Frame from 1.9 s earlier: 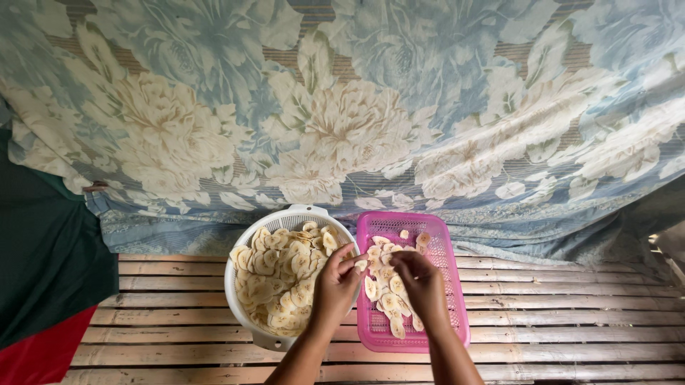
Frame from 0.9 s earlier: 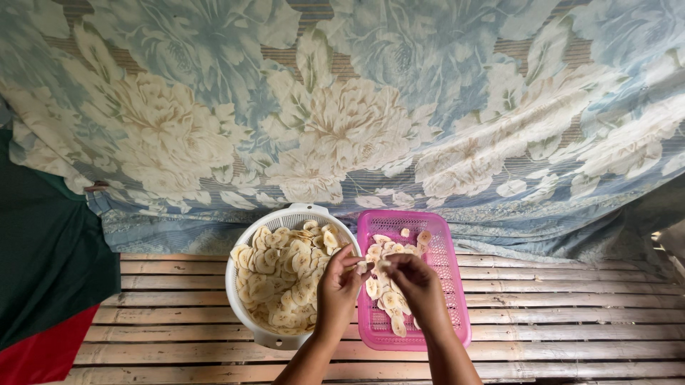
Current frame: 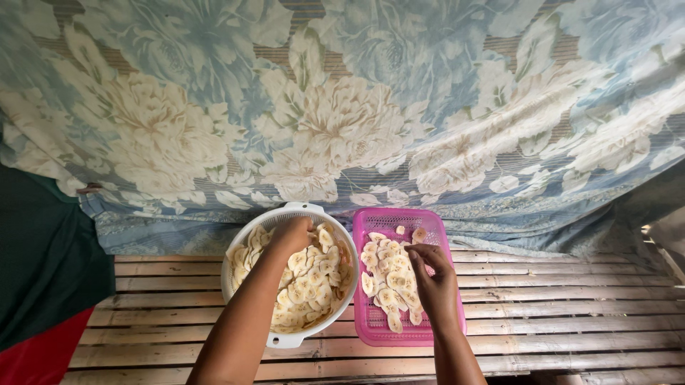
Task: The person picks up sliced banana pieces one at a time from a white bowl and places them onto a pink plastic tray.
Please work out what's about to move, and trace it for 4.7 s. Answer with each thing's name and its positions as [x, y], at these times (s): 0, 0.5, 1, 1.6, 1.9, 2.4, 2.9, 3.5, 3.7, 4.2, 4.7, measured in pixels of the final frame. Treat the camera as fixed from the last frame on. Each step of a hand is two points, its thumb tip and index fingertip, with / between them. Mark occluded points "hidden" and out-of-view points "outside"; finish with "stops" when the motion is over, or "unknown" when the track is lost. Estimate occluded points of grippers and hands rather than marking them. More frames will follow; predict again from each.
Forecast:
bunch of banana slices: [305, 231] [300, 235] [333, 253] [341, 248] [322, 238] [333, 239] [356, 249] [358, 254] [359, 251] [361, 252] [356, 254]
left hand: [310, 239]/[311, 227] [303, 225]/[308, 222] [324, 250]/[334, 246] [327, 253]/[330, 235] [312, 247]/[312, 223] [321, 252]/[322, 226] [349, 262]/[353, 242] [346, 261]/[353, 244] [354, 262]/[356, 245] [356, 263]/[359, 252] [349, 261]/[353, 239]
right hand: [410, 254]/[407, 249] [368, 257]/[366, 249] [383, 240]/[380, 236] [343, 279]/[347, 271] [340, 274]/[339, 264] [344, 272]/[346, 261] [360, 268]/[354, 249] [403, 243]/[401, 239] [379, 254]/[379, 246] [373, 255]/[373, 245] [385, 246]/[383, 232]

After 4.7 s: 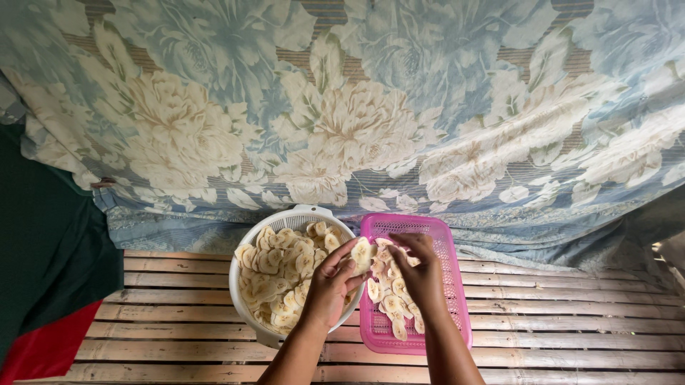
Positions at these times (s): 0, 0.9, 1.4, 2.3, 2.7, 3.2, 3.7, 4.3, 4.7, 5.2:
left hand: [354, 262]/[358, 241] [354, 264]/[359, 247] [353, 264]/[357, 248] [353, 265]/[355, 249] [351, 266]/[356, 248] [351, 274]/[357, 244] [354, 273]/[359, 246] [351, 273]/[356, 244] [342, 267]/[351, 243] [348, 275]/[354, 246]
right hand: [390, 248]/[388, 234] [375, 264]/[377, 254] [399, 252]/[398, 245] [400, 253]/[396, 248] [419, 255]/[411, 250] [366, 280]/[368, 261] [362, 280]/[365, 259] [384, 270]/[382, 257] [374, 269]/[373, 255] [363, 280]/[368, 266]

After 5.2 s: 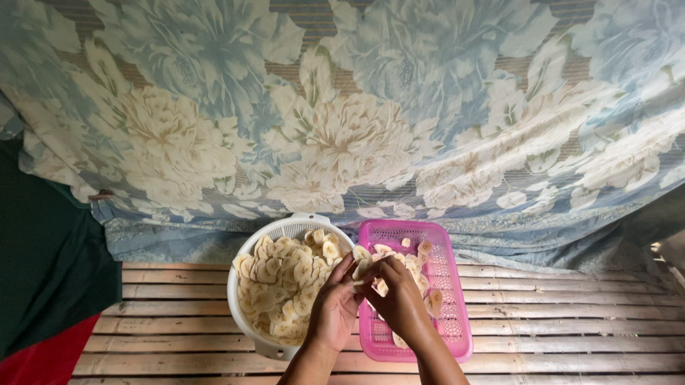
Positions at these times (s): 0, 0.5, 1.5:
left hand: [348, 283]/[353, 254] [341, 269]/[344, 246] [354, 275]/[358, 255]
right hand: [362, 288]/[367, 274] [410, 262]/[414, 250] [371, 294]/[380, 288]

